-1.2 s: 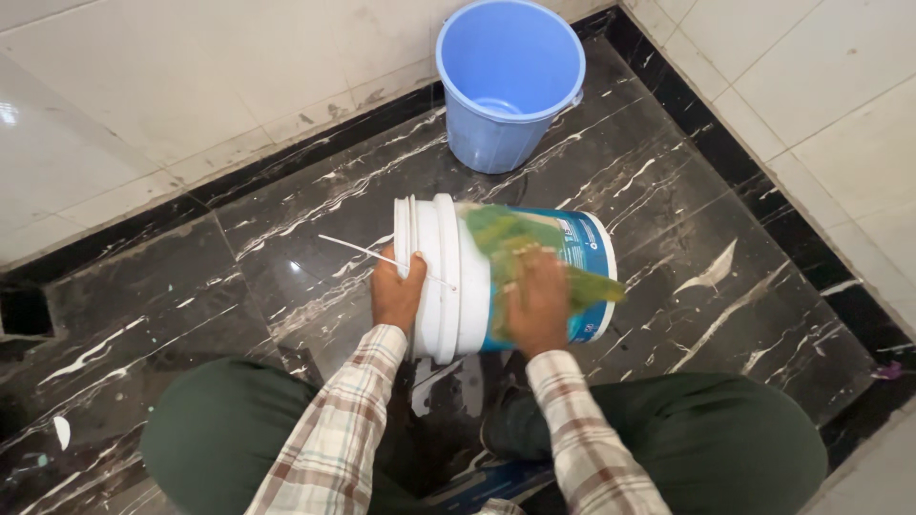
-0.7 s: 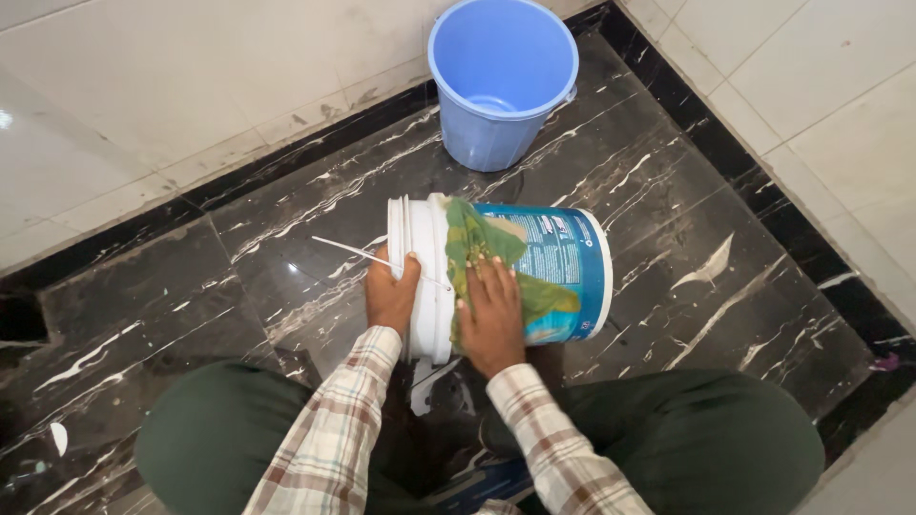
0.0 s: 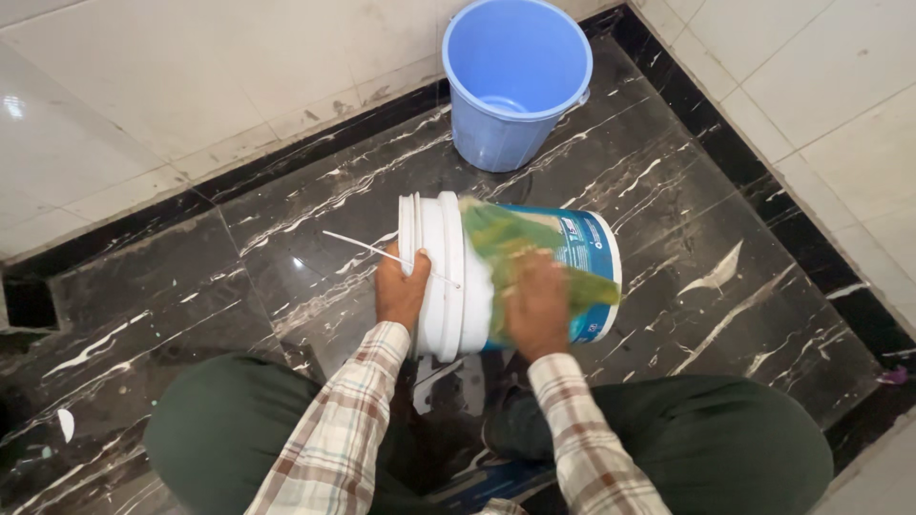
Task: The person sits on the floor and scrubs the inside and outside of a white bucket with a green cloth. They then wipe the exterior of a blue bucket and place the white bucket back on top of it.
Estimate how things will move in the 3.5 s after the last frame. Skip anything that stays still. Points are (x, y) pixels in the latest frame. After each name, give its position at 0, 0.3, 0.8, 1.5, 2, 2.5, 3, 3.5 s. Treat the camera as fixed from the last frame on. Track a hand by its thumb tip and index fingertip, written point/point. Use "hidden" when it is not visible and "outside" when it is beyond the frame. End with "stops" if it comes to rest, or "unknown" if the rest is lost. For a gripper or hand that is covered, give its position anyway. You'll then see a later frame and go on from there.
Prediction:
green cloth: (530, 266) (581, 274) (601, 277) (578, 283) (593, 279) (552, 274) (507, 277) (504, 277)
right hand: (515, 290)/(526, 256) (548, 267)/(576, 249) (573, 275)/(598, 258) (546, 282)/(575, 260) (564, 279)/(593, 258) (536, 285)/(555, 256) (485, 313)/(495, 276) (481, 311)/(495, 275)

